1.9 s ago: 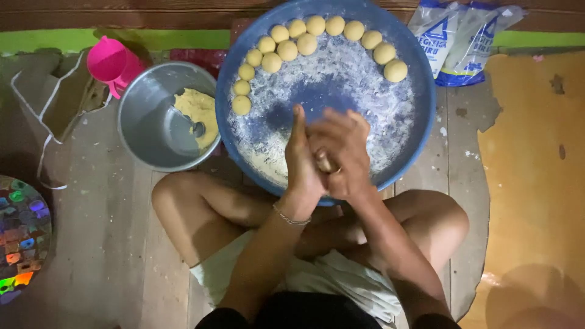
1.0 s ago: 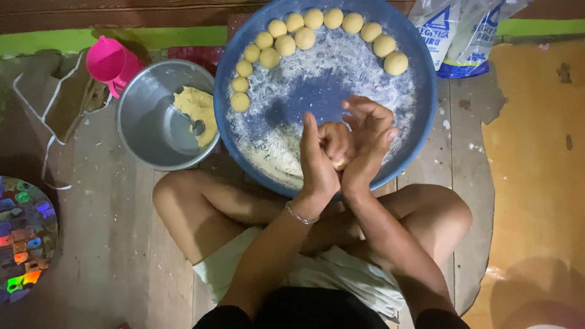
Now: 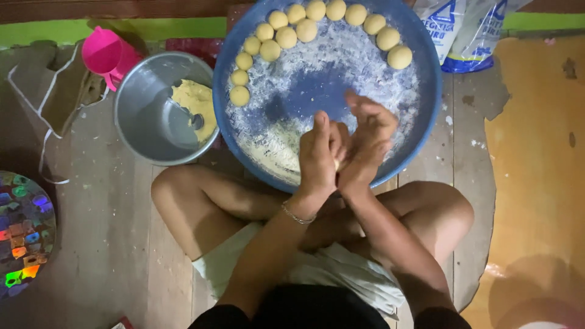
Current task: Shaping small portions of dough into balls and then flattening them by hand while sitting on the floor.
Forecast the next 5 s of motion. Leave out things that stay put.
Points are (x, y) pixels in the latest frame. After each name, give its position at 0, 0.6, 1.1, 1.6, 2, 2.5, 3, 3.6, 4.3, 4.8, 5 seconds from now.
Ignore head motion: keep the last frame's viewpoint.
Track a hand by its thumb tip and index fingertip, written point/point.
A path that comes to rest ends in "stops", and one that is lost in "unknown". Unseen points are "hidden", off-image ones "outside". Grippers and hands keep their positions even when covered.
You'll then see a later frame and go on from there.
piece of pale yellow dough: (336, 164) (359, 157) (342, 166) (352, 154) (348, 157) (342, 160) (342, 142) (335, 150) (346, 144) hidden hidden
left hand: (314, 111)/(341, 151) (313, 126)/(341, 88) (302, 123)/(346, 155) (321, 131)/(357, 92) (361, 178)/(396, 160) (275, 106)/(333, 98) (332, 161)/(360, 105) (271, 118)/(321, 92) (348, 116)/(360, 124) (266, 93)/(338, 60) (266, 84)/(328, 59)
right hand: (391, 149)/(361, 106) (402, 143)/(361, 165) (405, 146)/(357, 113) (405, 122)/(362, 161) (417, 119)/(368, 91) (340, 171)/(322, 139) (389, 125)/(356, 95) (323, 164)/(316, 150) (400, 131)/(358, 97) (324, 106)/(326, 119) (339, 99)/(327, 139)

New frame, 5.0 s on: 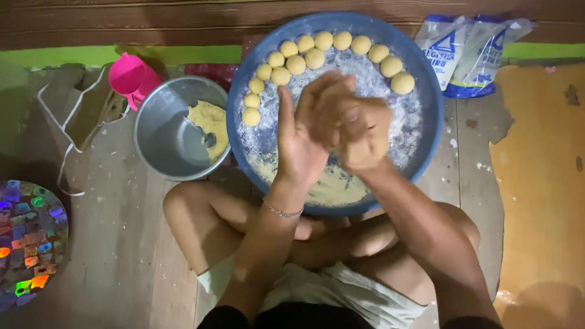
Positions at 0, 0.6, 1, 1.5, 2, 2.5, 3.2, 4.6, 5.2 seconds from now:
piece of pale yellow dough: hidden hidden (346, 130) (331, 151) (347, 144) (319, 155) (366, 139) (333, 151) (345, 134)
left hand: (276, 91)/(336, 70) (277, 87)/(323, 97) (299, 96)/(335, 67) (271, 103)/(319, 140) (318, 125)/(357, 87) (266, 116)/(312, 152) (316, 107)/(355, 76) (288, 106)/(333, 137) (301, 128)/(335, 78)
right hand: (346, 107)/(333, 145) (302, 162)/(302, 130) (403, 96)/(355, 103) (379, 147)/(338, 104) (436, 116)/(386, 90) (384, 147)/(347, 113) (446, 104)/(384, 121) (404, 129)/(359, 98) (408, 110)/(358, 106)

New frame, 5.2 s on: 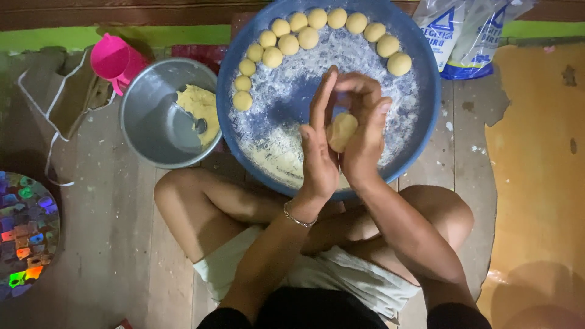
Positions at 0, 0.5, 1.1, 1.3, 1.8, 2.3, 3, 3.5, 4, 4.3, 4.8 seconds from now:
piece of pale yellow dough: (342, 133) (319, 136) (355, 129) (335, 121) (328, 114) (326, 120) (326, 113) (330, 121) (332, 120) (329, 129) (327, 130)
left hand: (296, 127)/(331, 74) (270, 104)/(323, 117) (358, 150)/(346, 113) (338, 136)/(332, 112) (331, 136)/(308, 98) (324, 132)/(316, 99) (321, 125)/(303, 82) (339, 131)/(326, 89) (342, 135)/(321, 85) (334, 140)/(327, 107) (336, 141)/(328, 109)
right hand: (407, 107)/(355, 103) (356, 146)/(325, 107) (411, 86)/(363, 81) (366, 89)/(349, 74) (352, 93)/(344, 122) (333, 127)/(344, 149) (335, 120)/(349, 158) (339, 119)/(351, 152) (340, 122)/(346, 154) (340, 125)/(356, 153) (354, 129)/(347, 145)

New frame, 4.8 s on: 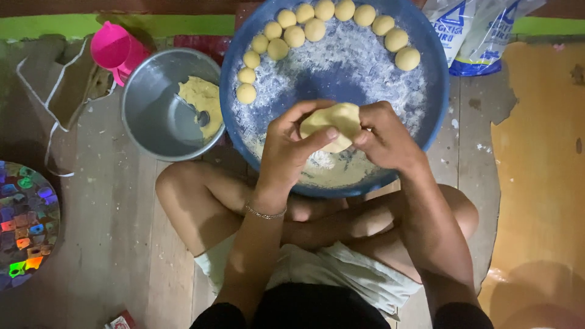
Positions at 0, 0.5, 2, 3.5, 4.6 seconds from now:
piece of pale yellow dough: (332, 125) (328, 124) (324, 116) (330, 120) (333, 132)
left hand: (341, 136)/(333, 104) (332, 131)/(322, 101) (321, 121)/(307, 96) (343, 132)/(321, 92) (330, 137)/(330, 113)
right hand: (360, 125)/(352, 141) (335, 131)/(348, 147) (325, 147)/(350, 153) (341, 132)/(355, 154) (338, 144)/(335, 150)

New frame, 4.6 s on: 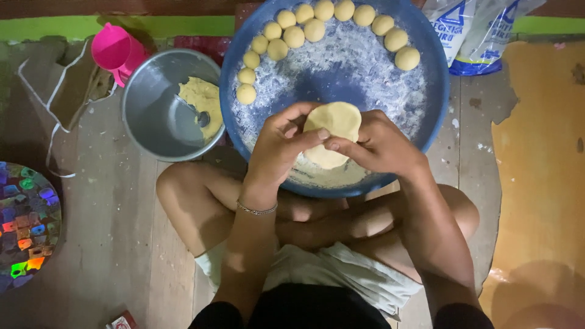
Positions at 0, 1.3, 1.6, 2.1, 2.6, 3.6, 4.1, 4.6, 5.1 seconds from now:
left hand: (328, 136)/(329, 111) (335, 145)/(322, 101) (330, 143)/(320, 94) (331, 137)/(317, 86) (324, 129)/(313, 83) (327, 133)/(307, 81) (323, 126)/(296, 83) (324, 130)/(301, 85) (332, 132)/(305, 84)
right hand: (337, 142)/(334, 149) (350, 125)/(364, 150) (352, 123)/(365, 148) (348, 133)/(358, 146) (352, 136)/(355, 148) (354, 114)/(366, 143) (341, 133)/(344, 126) (347, 149)/(347, 119) (358, 131)/(355, 134)

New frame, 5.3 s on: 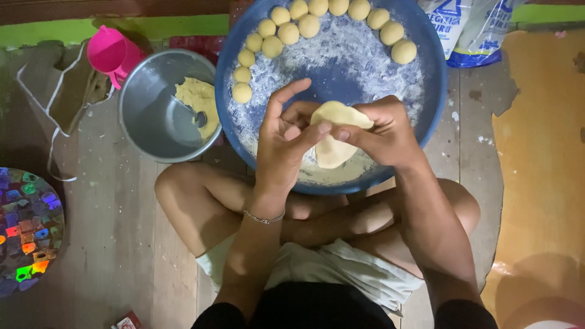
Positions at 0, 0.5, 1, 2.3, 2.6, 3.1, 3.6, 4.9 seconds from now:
piece of pale yellow dough: (338, 131) (335, 124) (327, 126) (346, 132) (343, 136) (339, 142) (338, 146) (336, 130)
left hand: (330, 128)/(306, 82) (333, 137)/(307, 86) (322, 128)/(301, 84) (330, 134)/(323, 107) (324, 129)/(311, 85) (333, 130)/(318, 91) (333, 133)/(326, 104) (326, 141)/(318, 100)
right hand: (341, 131)/(347, 139) (344, 122)/(343, 136) (349, 125)/(354, 138) (375, 108)/(375, 141) (358, 118)/(358, 138) (355, 122)/(355, 147) (349, 134)/(348, 149) (354, 125)/(362, 134)

